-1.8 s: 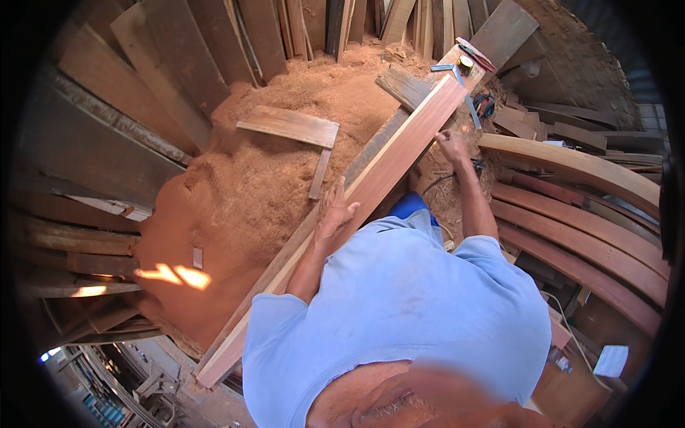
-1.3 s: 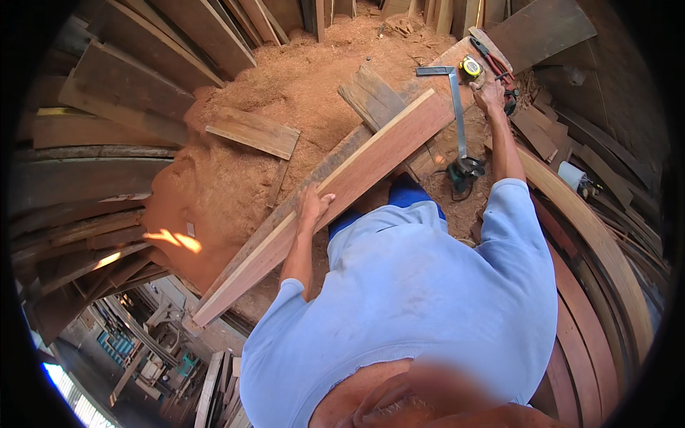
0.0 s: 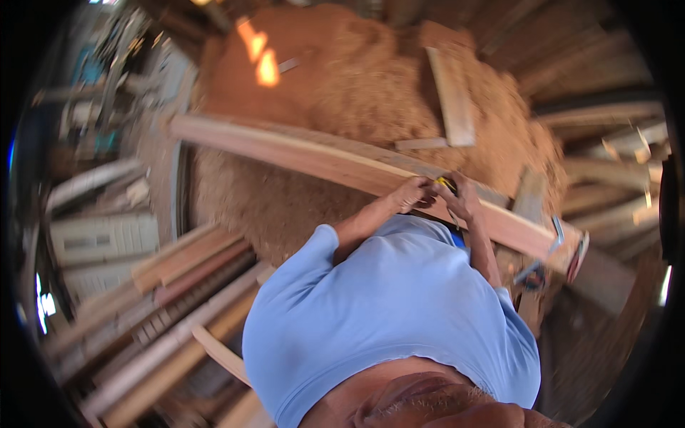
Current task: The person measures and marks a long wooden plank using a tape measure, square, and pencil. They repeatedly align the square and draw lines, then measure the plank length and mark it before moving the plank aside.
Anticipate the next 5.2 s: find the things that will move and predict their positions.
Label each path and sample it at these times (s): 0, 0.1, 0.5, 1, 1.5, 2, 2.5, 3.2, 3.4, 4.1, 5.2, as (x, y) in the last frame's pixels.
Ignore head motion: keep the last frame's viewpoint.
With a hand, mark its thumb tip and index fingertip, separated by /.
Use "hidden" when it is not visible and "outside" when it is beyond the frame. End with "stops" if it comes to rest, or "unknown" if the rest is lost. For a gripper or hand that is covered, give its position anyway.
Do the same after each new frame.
yellow tape measure: (445, 185) (424, 181) (397, 189) (406, 195) (408, 201) (403, 196) (385, 196) (390, 200) (391, 198) (387, 198) (391, 191)
left hand: (439, 188)/(439, 189) (420, 186)/(419, 185) (345, 167)/(351, 166) (320, 166)/(329, 165) (303, 160)/(306, 157) (309, 160)/(312, 160) (283, 150)/(287, 150) (282, 148)/(283, 149) (280, 148)/(282, 149) (279, 150)/(279, 152) (184, 145)/(175, 140)
right hand: (436, 186)/(444, 180) (416, 183)/(425, 176) (404, 195)/(404, 181) (411, 196)/(408, 190) (417, 202)/(414, 193) (410, 196)/(410, 189) (387, 201)/(388, 188) (391, 204)/(392, 194) (392, 203)/(393, 192) (388, 203)/(389, 191) (394, 196)/(395, 184)

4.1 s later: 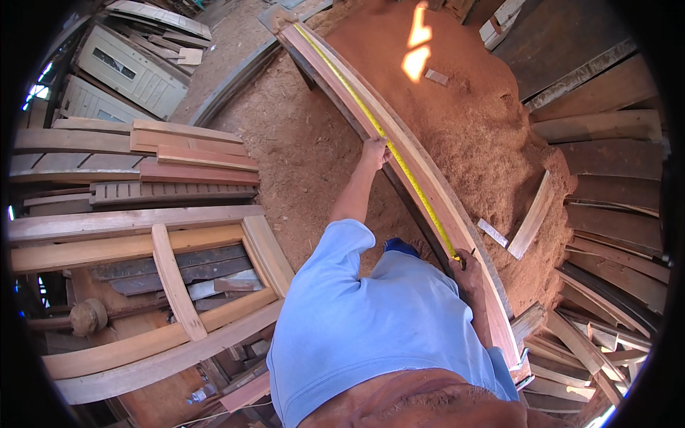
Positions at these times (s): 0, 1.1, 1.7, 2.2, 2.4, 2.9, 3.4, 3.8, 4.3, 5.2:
yellow tape measure: (457, 258) (461, 254) (462, 249) (460, 250) (466, 254) (466, 249) (462, 252) (489, 275) (512, 355) (519, 368)
black pencil: hidden hidden hidden hidden hidden hidden hidden (500, 269) (523, 352) hidden
left hand: (386, 137)/(385, 139) (386, 70)/(376, 54) outside (331, 413)/outside (346, 357)/(359, 344) (205, 153)/(197, 50) (445, 218)/(446, 209) (470, 242)/(481, 230) (497, 313)/(506, 311) (503, 327)/(503, 325)
right hand: (452, 261)/(457, 251) (456, 257)/(460, 248) (454, 249)/(461, 241) (453, 251)/(460, 244) (460, 255)/(466, 247) (460, 250)/(466, 243) (456, 249)/(461, 242) (480, 278)/(486, 267) (506, 358)/(512, 349) (513, 371)/(516, 361)

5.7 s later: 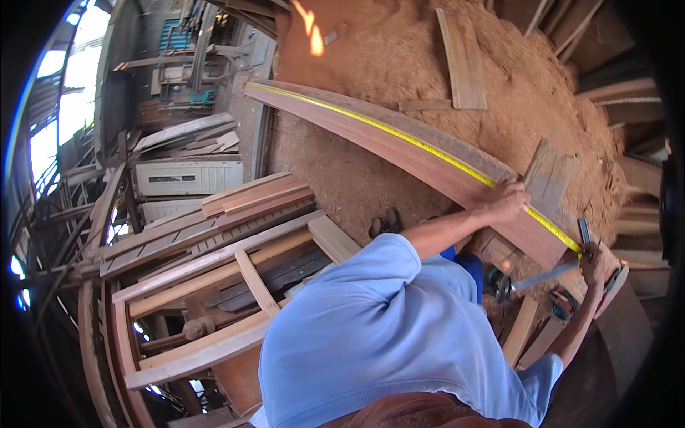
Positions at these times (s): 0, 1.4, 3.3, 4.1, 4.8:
black pencil: hidden (559, 275) (563, 269) (564, 268) (584, 263)
left hand: (520, 206)/(519, 206) (550, 227)/(550, 225) stops
right hand: (583, 257)/(582, 248) (559, 261)/(564, 256) (560, 251)/(562, 247) (562, 249)/(563, 245) (576, 260)/(587, 242)

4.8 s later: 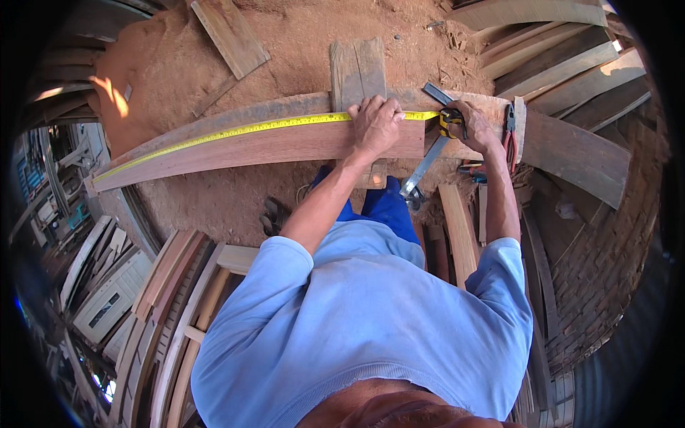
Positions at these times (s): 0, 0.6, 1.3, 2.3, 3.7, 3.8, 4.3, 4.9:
yellow tape measure: (449, 121) (452, 121) (458, 123) (458, 124) (342, 184) (332, 179) (475, 140) (479, 139)
metal try square: (437, 148) (437, 148) (437, 148) (437, 148) (437, 148) (437, 148) (437, 148) (447, 135)
black pencil: (462, 124) (456, 138) (459, 138) (459, 137) hidden hidden hidden (426, 174)
left hand: (400, 115)/(397, 114) (372, 115)/(374, 106) (352, 126)/(349, 106) (319, 181)/(320, 153) (189, 140)/(195, 139) (222, 133)/(232, 132) (348, 125)/(344, 105) (343, 121)/(339, 110)
right hand: (450, 128)/(451, 104) (450, 134)/(456, 107) (458, 135)/(461, 107) (460, 138)/(460, 109) (339, 193)/(336, 171) (336, 189)/(334, 166) (466, 133)/(484, 131) (428, 162)/(426, 166)

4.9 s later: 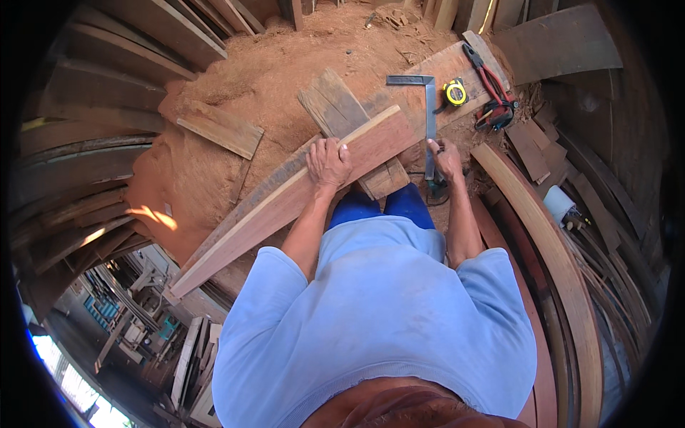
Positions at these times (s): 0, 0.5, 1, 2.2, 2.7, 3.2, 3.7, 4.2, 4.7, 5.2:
metal try square: (430, 107) (401, 115) (387, 131) (387, 124) (387, 124) (390, 127) (392, 128) (395, 133) (394, 132) (388, 131)
black pencil: (440, 150) (430, 179) (424, 181) (400, 143) (401, 143) (406, 137) (408, 124) (429, 160) (410, 134) (425, 165)
left hand: (344, 148)/(337, 141) (341, 111)/(325, 91) (367, 147)/(371, 122) (375, 152)/(389, 130) (376, 152)/(390, 130) (377, 153)/(391, 130) (378, 153)/(390, 130) (378, 153)/(389, 131) (377, 152)/(390, 130) (371, 145)/(378, 119)
right hand: (434, 139)/(436, 142) (426, 158)/(429, 168) (419, 171)/(422, 173) (398, 145)/(401, 134) (399, 145)/(402, 134) (407, 141)/(410, 135) (406, 126)/(405, 115) (423, 156)/(419, 149) (405, 133)/(402, 125) (415, 167)/(419, 167)

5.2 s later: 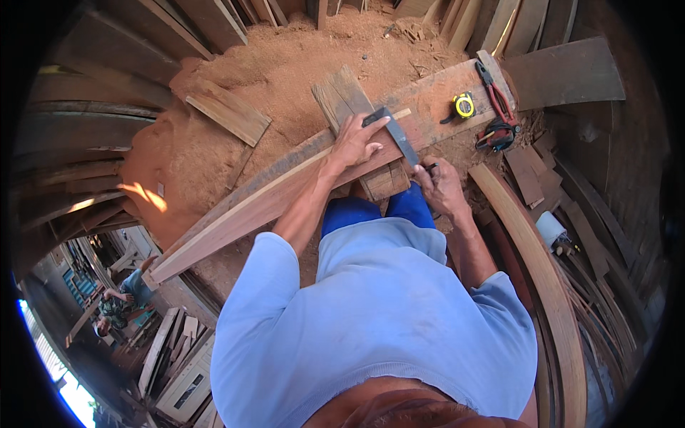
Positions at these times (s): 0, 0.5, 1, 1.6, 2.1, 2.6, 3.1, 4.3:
metal try square: (395, 132) (319, 154) (269, 207) (224, 206) (217, 251) (202, 244) (190, 273) (157, 292)
black pencil: (428, 168) (420, 144) (348, 131) (323, 131) (226, 232) (197, 241) hidden hidden
left hand: (377, 145)/(387, 120) (302, 184)/(285, 176) (274, 232)/(268, 230) (239, 228)/(239, 226) (248, 248)/(234, 246) (299, 282)/(299, 279) (288, 266)/(292, 262) (231, 310)/(233, 308)
right hand: (418, 168)/(422, 170) (399, 154)/(399, 151) (345, 149)/(355, 135) (325, 150)/(335, 136) (233, 246)/(238, 243) (206, 252)/(209, 247) (206, 282)/(204, 275) (169, 300)/(167, 295)

